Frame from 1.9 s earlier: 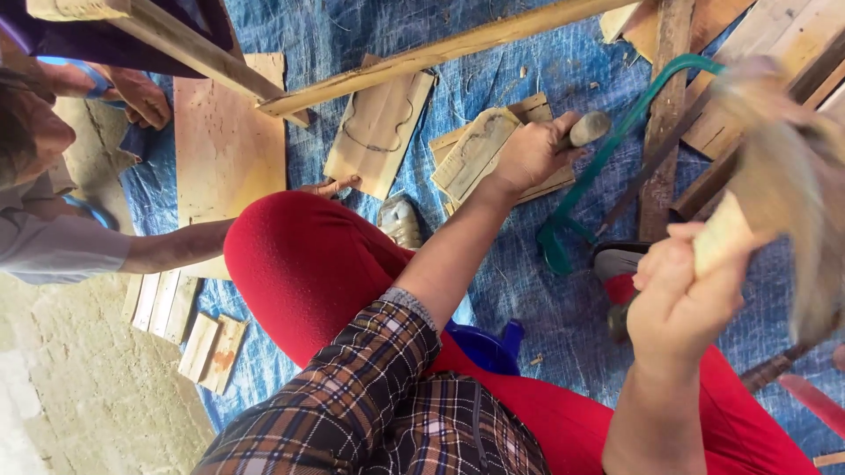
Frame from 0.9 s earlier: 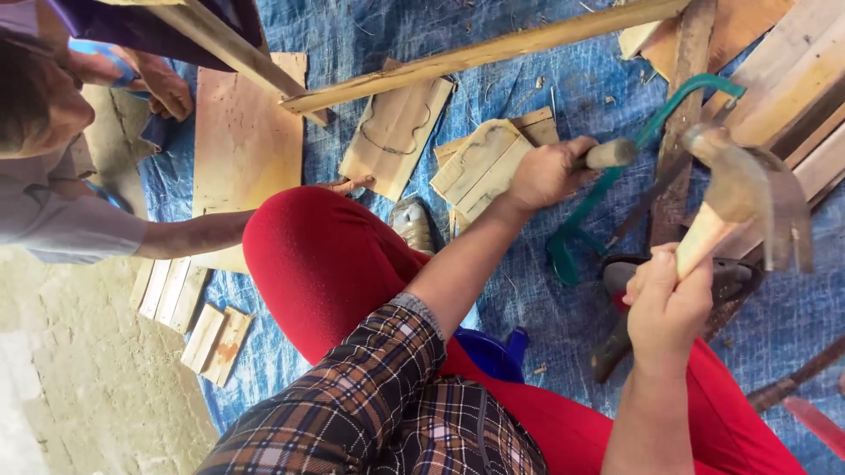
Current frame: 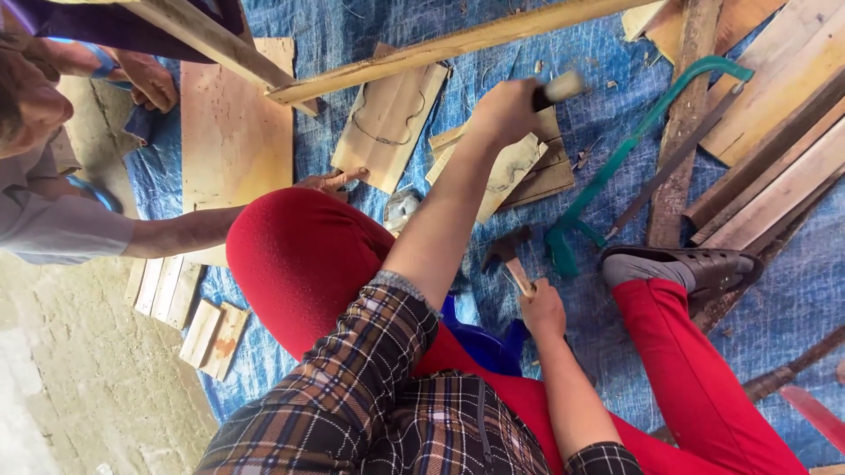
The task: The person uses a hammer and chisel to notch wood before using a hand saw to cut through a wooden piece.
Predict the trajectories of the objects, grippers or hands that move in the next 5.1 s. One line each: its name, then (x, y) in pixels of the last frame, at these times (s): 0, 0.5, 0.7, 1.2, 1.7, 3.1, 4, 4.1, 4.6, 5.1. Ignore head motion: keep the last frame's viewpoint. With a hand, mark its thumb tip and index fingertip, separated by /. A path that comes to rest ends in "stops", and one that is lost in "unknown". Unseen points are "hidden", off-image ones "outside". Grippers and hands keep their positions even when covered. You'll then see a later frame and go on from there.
wooden-handled chisel: (539, 96) (450, 148) (461, 142) (439, 110) (439, 101) (536, 127) (518, 141) (529, 138) (552, 152) (552, 158)
small marked wooden board with rounded corner: (502, 172) (502, 172) (502, 172) (496, 133) (493, 134) (486, 165) stops
darker slatted wooden panel: (541, 169) (541, 169) (541, 169) (526, 156) (451, 180) (555, 8) stops
left hand: (533, 117)/(543, 96) (474, 145)/(465, 114) (482, 148)/(476, 126) (464, 124)/(452, 118) (464, 115)/(457, 107) (550, 140)/(554, 126) (537, 155)/(545, 135) (551, 155)/(538, 138) (558, 177)/(555, 161) (556, 173)/(564, 146)
right hand: (523, 294)/(536, 287) (544, 196)/(542, 205) (547, 190)/(558, 195) (540, 177)/(558, 178) (457, 215)/(462, 204) (589, 240)/(583, 234) (579, 237)/(576, 231) (580, 235)/(578, 230) (557, 258)/(574, 247) (553, 269)/(575, 249)

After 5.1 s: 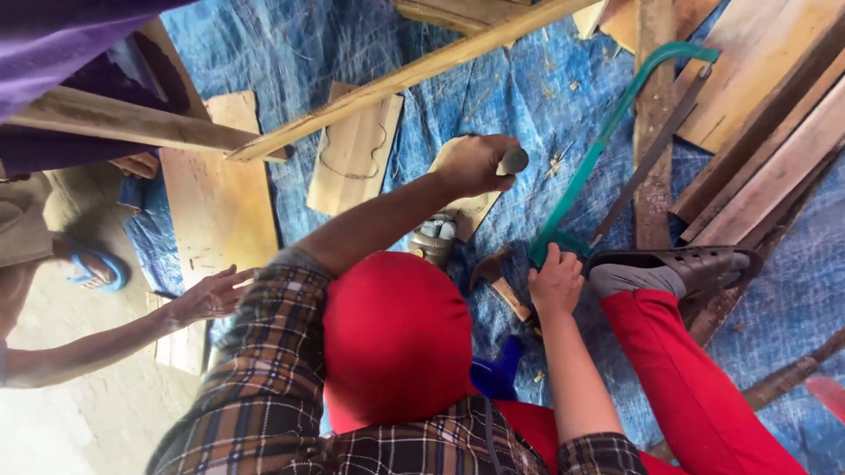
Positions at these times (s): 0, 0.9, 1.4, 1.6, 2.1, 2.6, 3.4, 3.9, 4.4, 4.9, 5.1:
claw hammer: (515, 303) (600, 294) (595, 274) (558, 251) (568, 256) (549, 248) (556, 261) (557, 261) (545, 256) (582, 308) (593, 300)
wooden-handled chisel: (506, 165) (510, 169) (510, 170) (514, 169) (508, 168) (508, 165) (509, 168) (509, 167) (499, 167) (471, 100) (478, 117)
left hand: (512, 180)/(516, 151) (516, 178)/(523, 165) (514, 185)/(521, 163) (516, 181)/(520, 167) (513, 180)/(518, 158) (513, 181)/(516, 158) (511, 180)/(521, 156) (509, 175)/(518, 151) (504, 181)/(511, 157) (485, 118)/(479, 102) (490, 136)/(483, 129)
right hand: (534, 270)/(554, 247) (575, 315)/(572, 300) (565, 285)/(568, 276) (538, 262)/(554, 262) (540, 266)/(558, 275) (531, 257)/(542, 261) (529, 269)/(540, 270) (531, 277)/(540, 265) (532, 269)/(532, 270) (564, 320)/(554, 321) (575, 314)/(564, 317)

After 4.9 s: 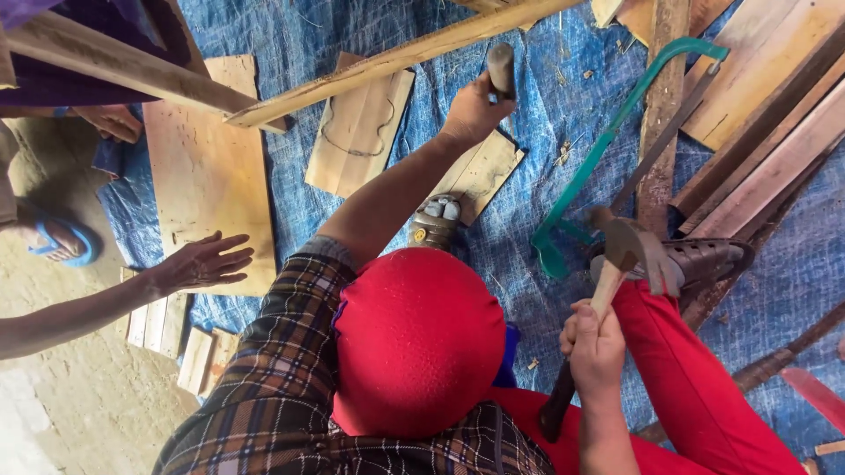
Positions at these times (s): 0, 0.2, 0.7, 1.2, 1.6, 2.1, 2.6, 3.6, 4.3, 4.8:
claw hammer: (602, 297) (613, 289) (603, 292) (590, 289) (597, 275) (565, 237) (584, 255) (571, 241) (577, 251) (593, 296)
wooden-handled chisel: (498, 86) (507, 101) (507, 129) (516, 154) (526, 159) (528, 158) (529, 157) (527, 163) (526, 163) (506, 172)
left hand: (511, 104)/(505, 88) (517, 121)/(510, 115) (520, 151)/(507, 138) (522, 171)/(532, 135) (529, 173)/(544, 150) (530, 174)/(539, 154) (530, 172)/(536, 153) (527, 179)/(530, 158) (525, 179)/(532, 157) (514, 182)/(522, 170)
right hand: (586, 308)/(574, 309) (597, 302)/(584, 305) (592, 296)/(576, 299) (576, 295)/(564, 298) (575, 293)/(565, 282) (556, 249)/(554, 250) (570, 262)/(563, 253) (562, 251)/(560, 258) (564, 260)/(563, 257) (582, 310)/(566, 314)

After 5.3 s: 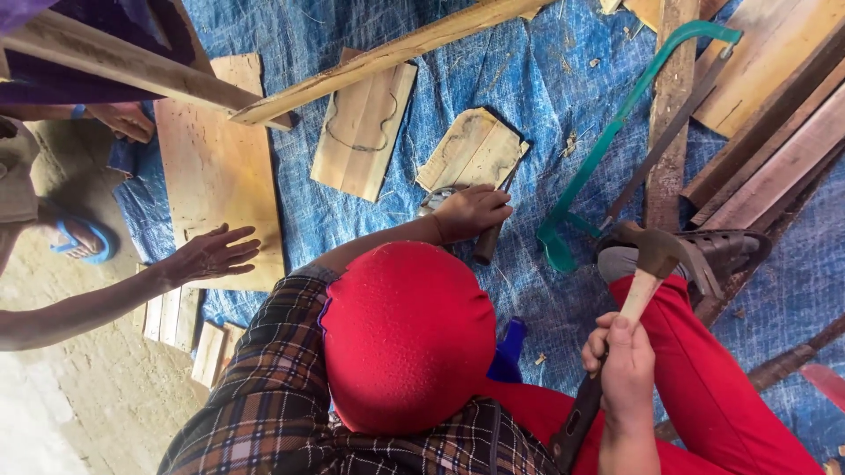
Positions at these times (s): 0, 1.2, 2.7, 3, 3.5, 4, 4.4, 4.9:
claw hammer: (631, 310) (613, 305) (606, 289) (551, 247) (568, 241) (577, 240) (573, 242) (566, 224)
wooden-handled chisel: (495, 222) (496, 177) (516, 165) (522, 162) (515, 152) (528, 153) stops
left hand: (499, 214)/(508, 211) (511, 184)/(518, 159) (528, 169)/(524, 165) (533, 173)/(534, 154) (525, 166)/(522, 150) (534, 166)/(533, 146) stops
right hand: (621, 319)/(601, 323) (602, 312)/(587, 317) (591, 319)/(579, 303) (542, 262)/(546, 261) (553, 250)/(558, 251) (562, 259)/(557, 252) (553, 257)/(554, 243) (554, 234)/(564, 232)

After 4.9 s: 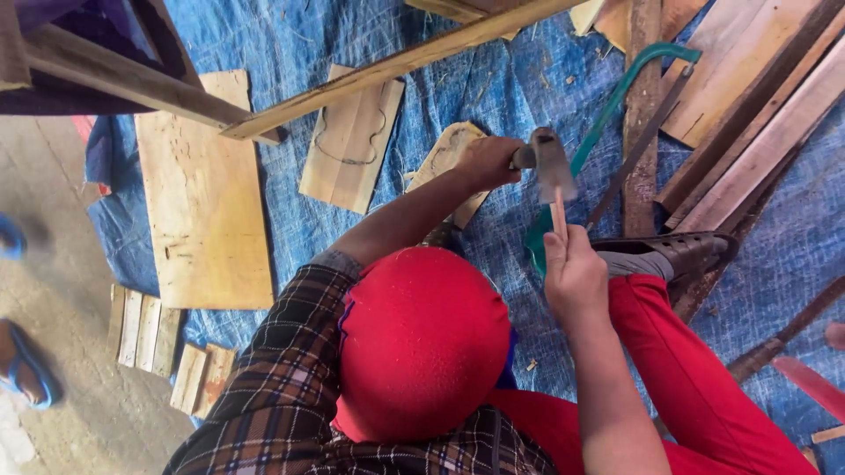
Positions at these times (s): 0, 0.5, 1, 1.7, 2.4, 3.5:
claw hammer: (560, 227) (570, 258) (584, 285) (595, 264) (570, 246) (593, 264)
wooden-handled chisel: (516, 158) (513, 150) (482, 106) (510, 141) (520, 150) (519, 144)
left hand: (519, 172)/(520, 159) (525, 164)/(518, 147) (500, 117)/(486, 120) (520, 154)/(516, 136) (527, 161)/(527, 143) (532, 158)/(527, 133)
right hand: (550, 236)/(557, 235) (564, 269)/(548, 274) (579, 294)/(563, 299) (591, 280)/(566, 278) (549, 258)/(547, 248) (587, 287)/(560, 281)

